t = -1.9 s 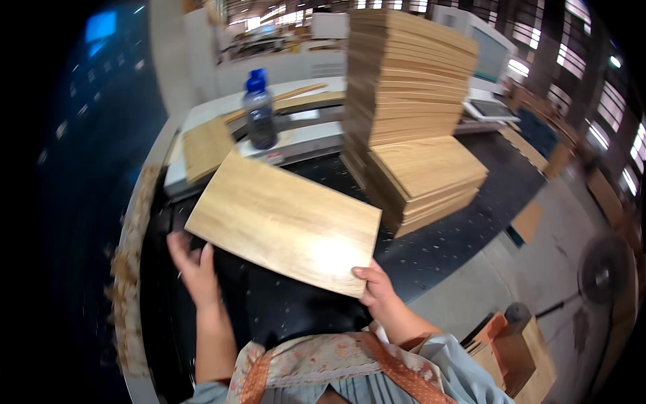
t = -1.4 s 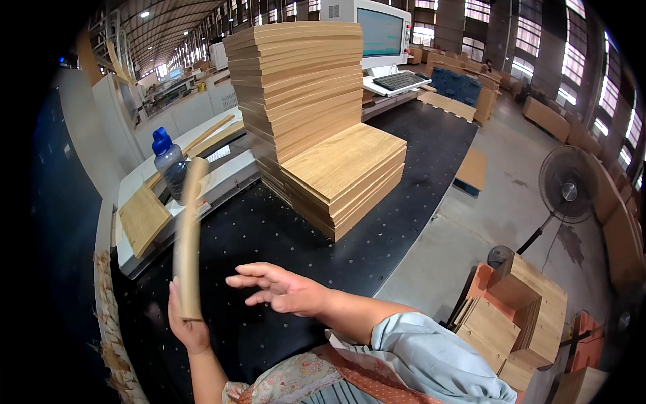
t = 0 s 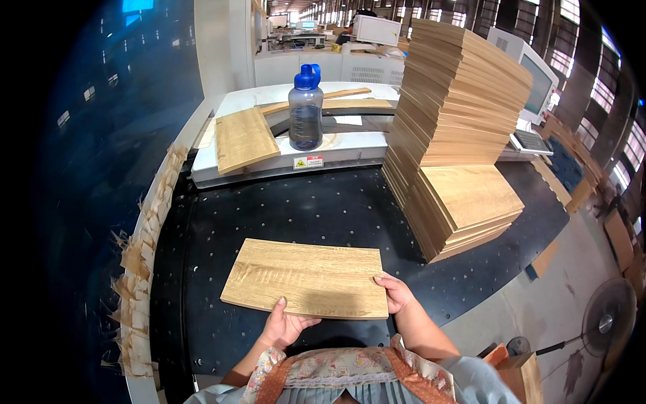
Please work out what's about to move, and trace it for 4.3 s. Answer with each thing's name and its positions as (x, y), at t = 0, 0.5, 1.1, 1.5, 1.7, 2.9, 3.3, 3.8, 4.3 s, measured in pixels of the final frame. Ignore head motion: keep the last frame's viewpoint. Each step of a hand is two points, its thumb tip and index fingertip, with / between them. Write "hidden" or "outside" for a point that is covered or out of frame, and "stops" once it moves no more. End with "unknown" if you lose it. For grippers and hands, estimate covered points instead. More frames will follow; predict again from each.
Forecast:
left hand: (286, 298)/(307, 292) (290, 301)/(307, 293) (276, 298)/(294, 288) (276, 296)/(292, 288) (276, 294)/(290, 286) (300, 304)/(307, 290) (303, 308)/(309, 293) (303, 310)/(309, 295) (303, 312)/(312, 297)
right hand: (377, 277)/(362, 270) (378, 280)/(362, 270) (367, 285)/(351, 266) (366, 283)/(352, 264) (366, 279)/(353, 262) (382, 290)/(367, 268) stops

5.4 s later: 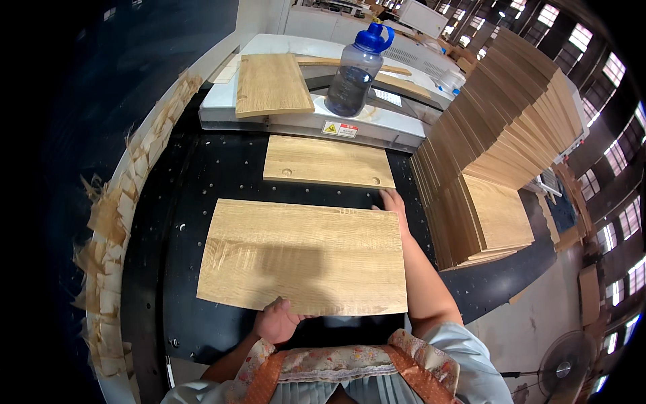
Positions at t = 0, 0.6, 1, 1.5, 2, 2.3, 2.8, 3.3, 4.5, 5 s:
light oak wooden panel: (303, 258) (289, 255) (283, 199) (283, 189) (276, 183) (271, 185) (249, 167) hidden (241, 160) hidden
light oak wooden panel with drilled holes: (328, 162) (351, 200) (345, 285) (341, 289) stops
left hand: (282, 301)/(302, 285) (268, 288)/(289, 275) (263, 204)/(278, 202) (307, 210)/(300, 191) (301, 223)/(304, 197) (305, 221)/(305, 196) (276, 197)/(276, 178) unknown
right hand: (375, 207)/(380, 194) (380, 265)/(391, 247) (389, 333)/(401, 312) (387, 337)/(400, 317) (388, 339)/(400, 318) (392, 338)/(402, 319) (393, 337)/(404, 317) (390, 339)/(403, 317) (427, 304)/(441, 289) (486, 253)/(508, 245)

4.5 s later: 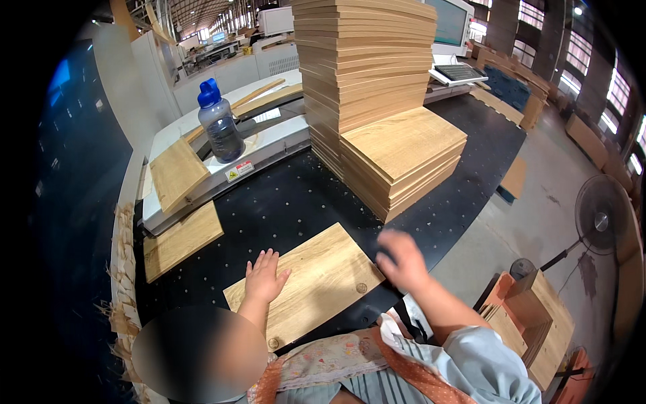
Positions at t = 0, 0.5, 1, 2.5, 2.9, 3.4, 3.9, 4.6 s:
light oak wooden panel: (406, 140) (412, 141) (425, 152) (334, 162) (313, 171) (249, 254) (258, 260) (250, 255)
left hand: (289, 272)/(276, 253) (283, 272)/(275, 257) (281, 270)/(274, 257) (279, 268)/(275, 260) (261, 262)/(259, 254) (249, 246)/(265, 229) (251, 248)/(263, 231) (240, 306)/(253, 275)
right hand: (381, 259)/(383, 239) (414, 180)/(434, 159) (437, 178)/(434, 174) (374, 261)/(363, 231) (363, 264)/(355, 239) (331, 284)/(306, 273) (363, 247)/(362, 227) (343, 263)/(332, 240)

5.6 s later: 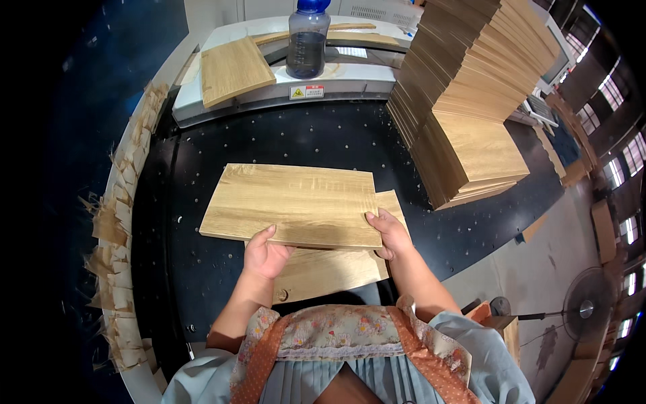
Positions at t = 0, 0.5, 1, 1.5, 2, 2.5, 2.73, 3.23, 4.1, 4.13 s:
light oak wooden panel: (295, 205) (292, 218) (293, 218) (291, 218) (293, 215) (292, 217) (291, 219) (283, 218) stops
left hand: (271, 226)/(282, 210) (275, 244)/(284, 230) (275, 244)/(285, 230) (269, 241)/(286, 230) (270, 239)/(285, 229) (280, 248)/(291, 234) (286, 255)/(292, 240) (280, 268)/(282, 249) (288, 266)/(293, 255) (287, 266)/(293, 255)
right hand: (368, 213)/(358, 207) (368, 215)/(358, 208) (370, 215)/(356, 210) (371, 218)/(356, 209) (372, 221)/(357, 206) (376, 222)/(361, 202) (377, 223)/(360, 202) (375, 231)/(360, 202) stops

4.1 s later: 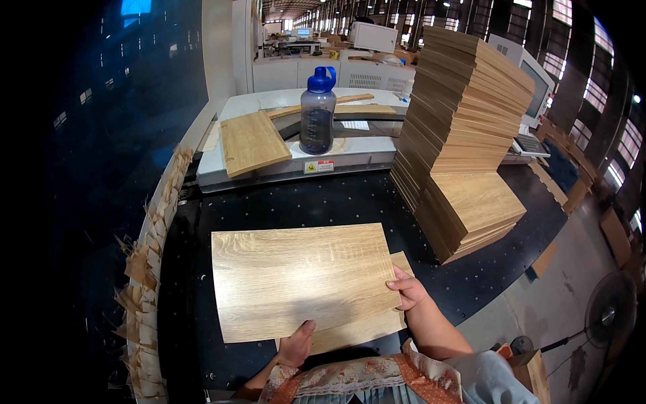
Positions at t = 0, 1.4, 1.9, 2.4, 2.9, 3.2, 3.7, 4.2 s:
light oak wooden panel: hidden hidden hidden hidden hidden (201, 212) (201, 212) (319, 199)
light oak wooden panel: (305, 282) (311, 281) (313, 280) (313, 281) (309, 280) (312, 281) (303, 279) (290, 276)
left hand: (309, 323)/(314, 314) (310, 318)/(316, 308) (312, 317)/(320, 309) (312, 315)/(320, 308) (308, 316)/(313, 301) (310, 319)/(314, 307) (294, 319)/(298, 309) (276, 315)/(281, 300)
right hand: (389, 286)/(374, 264) (389, 281)/(375, 264) (393, 280)/(379, 264) (393, 280)/(379, 263) (390, 281)/(376, 262) (392, 281)/(378, 263) (385, 258)/(375, 249) (365, 217)/(366, 210)

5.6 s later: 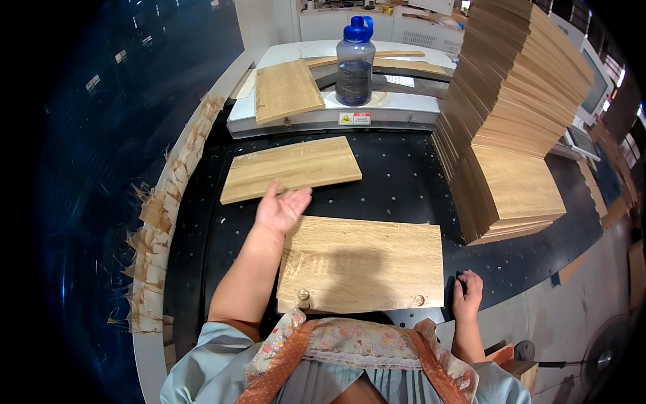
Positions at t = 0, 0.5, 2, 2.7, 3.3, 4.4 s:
light oak wooden panel: (361, 264) (361, 264) (361, 264) (367, 263) (361, 265) (393, 282)
light oak wooden panel: (291, 169) (290, 164) (257, 154) (273, 156) (273, 156) hidden
left hand: (277, 179)/(296, 186) (304, 201)/(296, 175) (297, 176)/(280, 157) (331, 213)/(327, 195) (275, 248)/(261, 224) (322, 278)/(322, 255)
right hand: (458, 284)/(461, 279) (458, 285)/(460, 281) (458, 288)/(461, 284) (453, 282)/(458, 277) (425, 304)/(440, 277) (455, 329)/(467, 314)

